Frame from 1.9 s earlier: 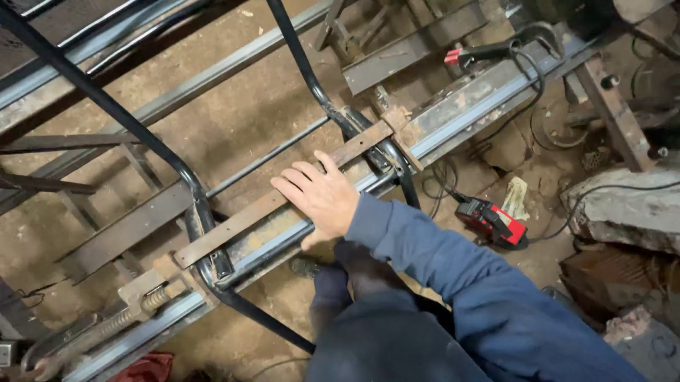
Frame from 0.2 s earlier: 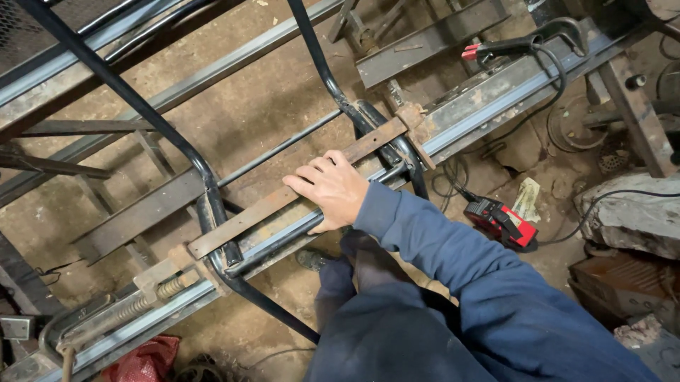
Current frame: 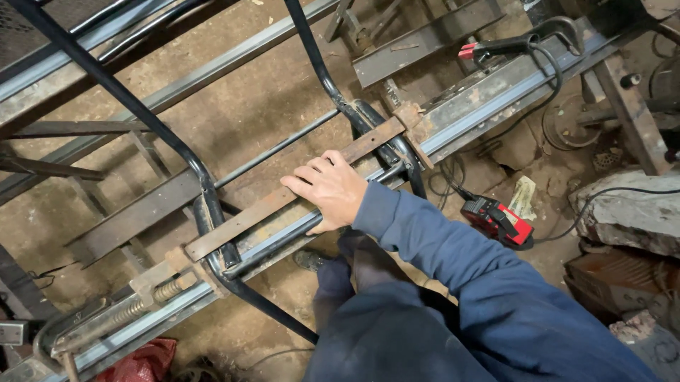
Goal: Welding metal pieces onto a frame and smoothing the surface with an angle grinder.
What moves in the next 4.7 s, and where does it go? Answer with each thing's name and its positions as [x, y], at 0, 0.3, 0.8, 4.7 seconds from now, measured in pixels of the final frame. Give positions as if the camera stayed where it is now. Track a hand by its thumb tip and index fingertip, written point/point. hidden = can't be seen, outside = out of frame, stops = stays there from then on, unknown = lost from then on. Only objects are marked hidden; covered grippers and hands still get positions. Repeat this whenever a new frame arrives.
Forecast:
rusty bar clamp: [287, 193] [285, 194] [311, 195] [268, 210]
right hand: [313, 233]/[285, 179] [310, 233]/[283, 179] [320, 234]/[296, 190] [298, 251]/[263, 191]

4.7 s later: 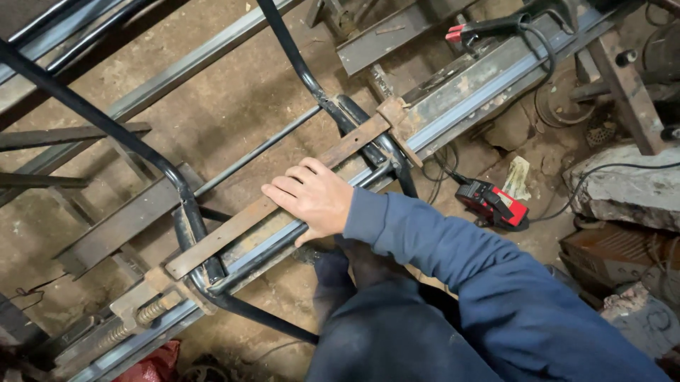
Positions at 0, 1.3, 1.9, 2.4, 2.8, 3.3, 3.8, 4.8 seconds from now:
red and black electrode holder: [480, 30] [480, 30] [480, 30] [480, 30] [480, 30] [480, 30] [480, 30] [580, 195]
rusty bar clamp: [271, 202] [318, 196] [301, 204] [294, 202] stops
left hand: [45, 262]/[55, 274] outside outside [90, 319]/[87, 330] [296, 265]/[288, 246] [355, 283]/[353, 264] [384, 316]/[373, 296] [511, 324]/[508, 308]
right hand: [304, 244]/[264, 185] [344, 230]/[312, 185] [319, 243]/[291, 194] [367, 228]/[372, 196] [404, 216]/[413, 184] [479, 271]/[490, 259] [509, 85]/[530, 56] [586, 248]/[604, 226]

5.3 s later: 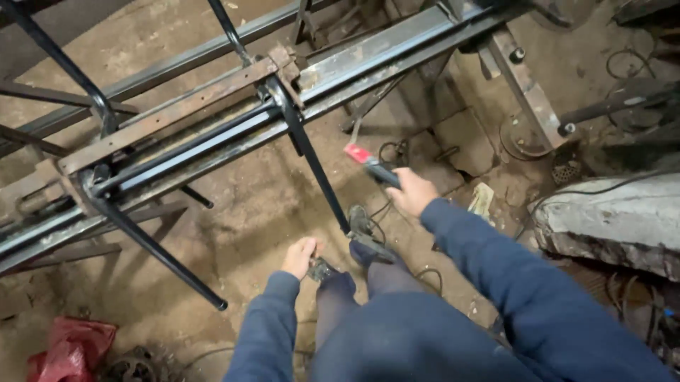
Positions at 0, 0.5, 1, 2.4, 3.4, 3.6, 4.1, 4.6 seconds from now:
red and black electrode holder: [374, 168] [300, 216] [242, 257] [282, 192] hidden hidden [264, 161] [269, 164]
dark handheld welding shield: outside outside outside [352, 3] [304, 102] [302, 109] [323, 47] [308, 85]
left hand: [314, 243]/[320, 246] [312, 214]/[326, 218] [266, 251]/[265, 257] [287, 196]/[273, 196] [292, 210]/[280, 213] [288, 206]/[276, 206] [275, 164]/[258, 160] [276, 168]/[257, 168]
right hand: [389, 192]/[393, 173] [340, 221]/[328, 210] [522, 28]/[541, 35] [354, 79]/[350, 90] [337, 129]/[326, 128] [337, 133]/[328, 134] [342, 117]/[339, 123] [337, 121]/[334, 126]

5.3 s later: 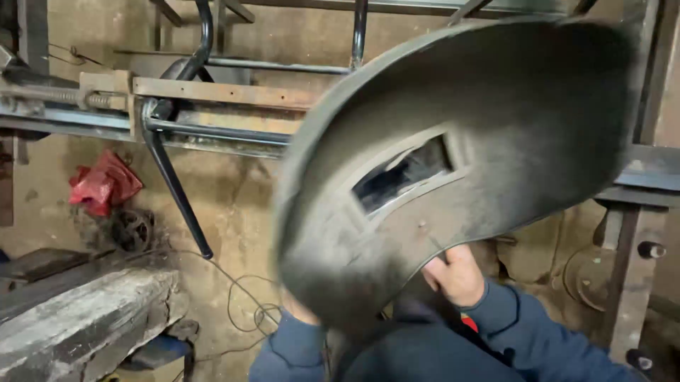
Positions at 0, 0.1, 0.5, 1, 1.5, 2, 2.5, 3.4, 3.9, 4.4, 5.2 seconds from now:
red and black electrode holder: [338, 248] [338, 248] [335, 251] [313, 259] [338, 256] [341, 250] [333, 252] [318, 255] [299, 222] [345, 233] [307, 264]
dark handheld welding shield: [438, 161] [496, 136] [561, 135] [450, 162] [472, 153] [514, 151] [415, 178] [443, 161] [451, 130] [561, 136] [439, 175]
left hand: [337, 271]/[323, 259] [338, 269]/[324, 256] [336, 271]/[317, 260] [330, 266]/[320, 251] [338, 271]/[323, 252] [339, 267]/[322, 252] [331, 272]/[326, 257] [335, 263]/[321, 244] [320, 242]/[318, 218] [343, 250]/[322, 236] [332, 268]/[325, 255]
right hand: [422, 257]/[413, 244] [436, 250]/[427, 244] [480, 233]/[460, 238] [428, 266]/[420, 259] [433, 266]/[423, 251] [453, 250]/[439, 249] [417, 274]/[411, 272] [425, 264]/[417, 263] [427, 245]/[417, 237] [463, 244]/[451, 249] [426, 279]/[420, 278]

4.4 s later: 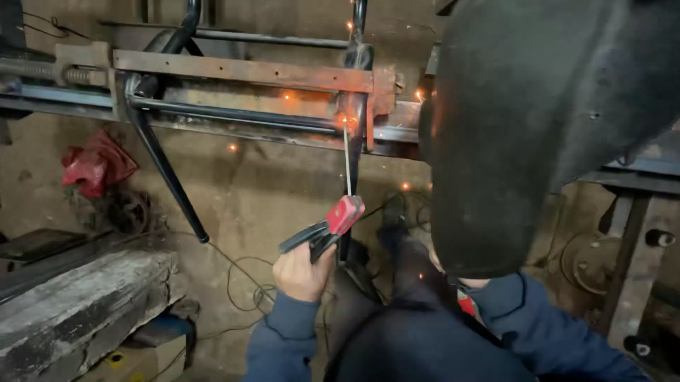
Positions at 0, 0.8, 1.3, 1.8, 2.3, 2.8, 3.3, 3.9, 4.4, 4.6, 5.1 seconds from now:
red and black electrode holder: [334, 228] [296, 262] [330, 251] [333, 250] [337, 244] [338, 248] [339, 252] [337, 247] [337, 249] stops
dark handheld welding shield: [531, 122] [422, 168] [453, 155] [514, 149] [488, 154] [392, 187] [511, 149] [492, 155] [388, 191] [400, 185] [517, 151]
left hand: [332, 245]/[311, 231] [321, 266]/[314, 253] [327, 266]/[315, 249] [331, 267]/[312, 252] [333, 261]/[316, 247] [325, 269]/[317, 259] [335, 268]/[317, 251] [333, 265]/[315, 247] [320, 270]/[313, 251] [333, 269]/[321, 249] [333, 267]/[315, 250]
right hand: [449, 232]/[437, 239] [415, 270]/[409, 270] [418, 263]/[411, 259] [444, 240]/[435, 248] [428, 257]/[414, 254] [411, 274]/[397, 260] [442, 243]/[430, 255] [431, 255]/[423, 266] [406, 278]/[391, 265] [408, 274]/[395, 251] [446, 236]/[436, 245]

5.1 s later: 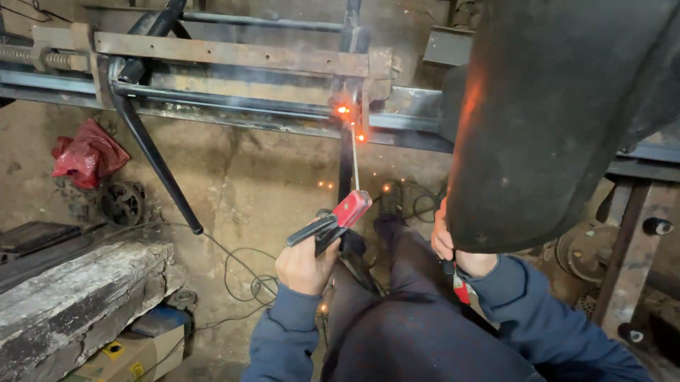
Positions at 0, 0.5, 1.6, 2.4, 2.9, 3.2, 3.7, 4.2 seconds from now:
red and black electrode holder: [341, 221] [338, 215] [342, 224] [338, 214] [328, 217] [331, 220] [336, 225] [335, 219]
dark handheld welding shield: [552, 115] [532, 120] [543, 117] [525, 121] [453, 127] [417, 148] [550, 111] [542, 117]
left hand: [336, 235]/[316, 218] [334, 232]/[316, 214] [336, 238]/[317, 221] [334, 233]/[317, 215] [332, 230]/[317, 214] [322, 237]/[314, 221] [333, 239]/[317, 225] [333, 235]/[314, 221]
right hand: [459, 208]/[446, 216] [443, 223]/[442, 233] [448, 216]/[434, 231] [443, 223]/[436, 233] [427, 231]/[410, 234] [414, 244]/[403, 223] [466, 208]/[443, 214] [454, 211]/[440, 221]

